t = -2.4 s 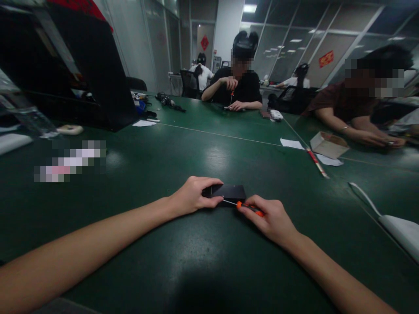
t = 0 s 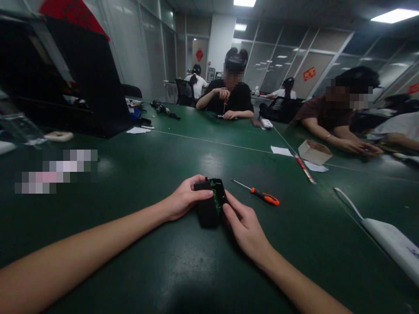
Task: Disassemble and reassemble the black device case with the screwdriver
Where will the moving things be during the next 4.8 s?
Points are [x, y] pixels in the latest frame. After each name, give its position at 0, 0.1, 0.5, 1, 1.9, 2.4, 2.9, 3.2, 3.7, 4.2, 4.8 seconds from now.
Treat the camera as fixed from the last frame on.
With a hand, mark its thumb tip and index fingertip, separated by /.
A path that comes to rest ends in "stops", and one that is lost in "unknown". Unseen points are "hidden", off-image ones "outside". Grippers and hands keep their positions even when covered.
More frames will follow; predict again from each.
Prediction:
black device case with green circuit board: [211, 205] [211, 205] [211, 206] [212, 204] [213, 211] [214, 210] [211, 204] [211, 202] [210, 203] [211, 202] [213, 191]
flat black case cover: [221, 196] [219, 196] [217, 195] [218, 194] [217, 207] [214, 204] [212, 198] [211, 197] [210, 199] [212, 199] [219, 188]
left hand: [214, 193]/[210, 184] [214, 194]/[211, 184] [216, 197]/[210, 184] [217, 194]/[211, 184] [214, 206]/[221, 184] [210, 186]/[222, 188] [204, 177]/[212, 185] [215, 195]/[215, 181] [217, 196]/[215, 185] [220, 195]/[214, 184] [221, 197]/[220, 189]
right hand: [224, 205]/[217, 186] [221, 208]/[216, 186] [222, 207]/[216, 185] [225, 202]/[219, 183] [212, 216]/[212, 196] [216, 211]/[216, 198] [220, 204]/[215, 193] [221, 204]/[216, 191] [220, 202]/[217, 191] [224, 198]/[215, 188] [223, 196]/[212, 197]

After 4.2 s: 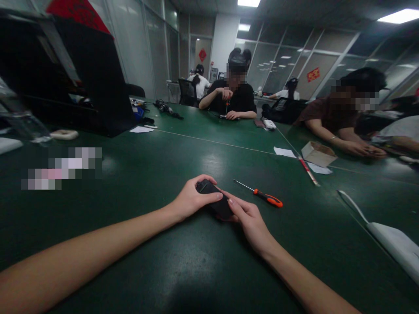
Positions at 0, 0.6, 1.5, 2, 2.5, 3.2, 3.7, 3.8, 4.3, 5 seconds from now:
orange and black screwdriver: [262, 195] [262, 195] [262, 195] [262, 195] [262, 195] [245, 216] [244, 215] [244, 215] [244, 215] [242, 210]
black device case with green circuit board: [214, 202] [216, 191] [214, 183] [209, 181] [210, 179] [206, 174] [207, 176] [207, 176] [209, 177] [210, 180]
flat black case cover: [215, 199] [222, 189] [216, 185] [209, 180] [211, 178] [209, 174] [211, 177] [211, 177] [214, 179] [216, 181]
left hand: [223, 196]/[217, 184] [224, 197]/[223, 189] [226, 208]/[225, 191] [219, 195]/[223, 190] [218, 193]/[222, 189] [216, 188]/[213, 181] [218, 192]/[212, 187] [218, 192]/[212, 187] [216, 192]/[209, 188] [217, 195]/[211, 192]
right hand: [227, 198]/[218, 188] [227, 197]/[215, 198] [227, 197]/[224, 185] unknown

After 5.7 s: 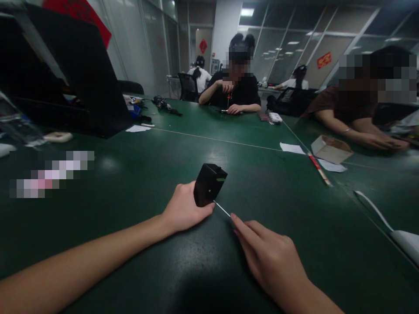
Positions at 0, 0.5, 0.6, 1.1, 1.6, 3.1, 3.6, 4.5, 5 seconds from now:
orange and black screwdriver: [240, 224] [245, 229] [245, 231] [240, 233] [244, 230] [247, 239] stops
left hand: [213, 203]/[206, 198] [214, 201]/[206, 197] [214, 201]/[205, 197] [213, 202]/[204, 198] [215, 195]/[208, 192] [217, 201]/[212, 193] [218, 201]/[212, 194] [217, 198]/[211, 193] [218, 200]/[215, 186]
right hand: [243, 233]/[229, 215] [235, 223]/[230, 216] [230, 227]/[229, 218] [231, 223]/[225, 227] [237, 222]/[228, 213] [240, 218]/[229, 224] [240, 220]/[230, 217] [242, 215]/[231, 220] [239, 216]/[230, 233]

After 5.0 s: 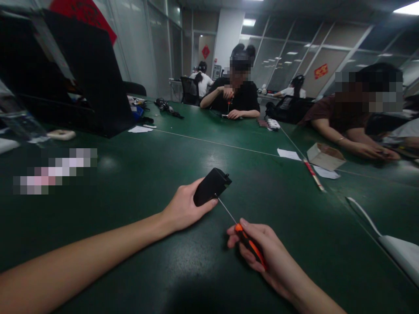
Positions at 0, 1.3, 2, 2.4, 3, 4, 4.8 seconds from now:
orange and black screwdriver: [244, 235] [244, 239] [244, 235] [244, 234] [245, 224] [245, 225] [261, 219]
black device case with green circuit board: [210, 188] [211, 189] [211, 189] [211, 188] [213, 199] [215, 231] [216, 227]
flat black case cover: [220, 189] [222, 191] [221, 190] [220, 189] [212, 197] [216, 227] [217, 222]
left hand: [217, 200]/[215, 188] [217, 204]/[216, 186] [217, 202]/[214, 190] [217, 201]/[213, 191] [213, 201]/[224, 200] [223, 248]/[224, 216] [225, 240]/[223, 215]
right hand: [237, 216]/[228, 233] [237, 220]/[233, 238] [235, 221]/[236, 237] [237, 217]/[232, 234] [225, 225]/[226, 214] [230, 221]/[238, 236] [267, 217]/[258, 210]

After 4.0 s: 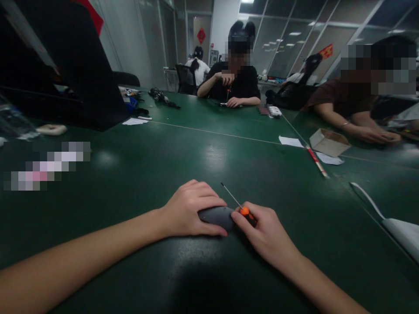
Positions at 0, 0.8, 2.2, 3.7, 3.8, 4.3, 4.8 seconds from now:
orange and black screwdriver: [247, 214] [263, 207] [250, 218] [236, 210] [241, 210] [243, 199] [236, 194]
flat black case cover: [217, 216] [217, 212] [216, 209] [220, 220] [220, 219] [219, 216] [217, 204]
left hand: [224, 237]/[225, 206] [227, 229]/[224, 204] [228, 226]/[225, 202] [223, 241]/[231, 209] [223, 241]/[231, 209] [223, 238]/[229, 208] [222, 217]/[223, 200]
right hand: [231, 210]/[239, 225] [269, 205]/[260, 199] [244, 220]/[241, 210] [238, 215]/[228, 203] [242, 213]/[233, 202] [248, 207]/[244, 198] [216, 245]/[223, 210]

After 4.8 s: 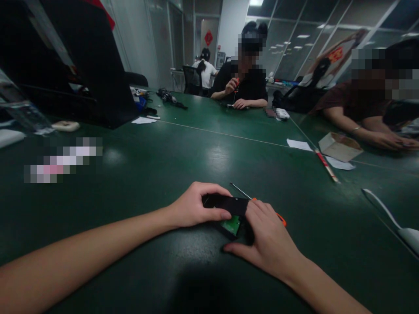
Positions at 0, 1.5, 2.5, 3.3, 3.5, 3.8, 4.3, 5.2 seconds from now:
black device case with green circuit board: [230, 222] [245, 219] [254, 219] [259, 209] [258, 211] [260, 212] [261, 214] [263, 205]
flat black case cover: [227, 205] [222, 178] [219, 185] [226, 189] [227, 189] [225, 189] [226, 192] [230, 189]
left hand: [233, 218]/[232, 200] [219, 179]/[229, 179] [218, 181]/[232, 177] [229, 197]/[238, 190] [232, 200]/[240, 191] [229, 199]/[235, 199] [238, 220]/[235, 200] [230, 204]/[238, 186]
right hand: [225, 245]/[232, 210] [254, 212]/[255, 194] [260, 205]/[244, 202] [257, 216]/[243, 197] [256, 221]/[241, 198] [257, 225]/[246, 201] [254, 228]/[248, 198] [256, 211]/[256, 195]

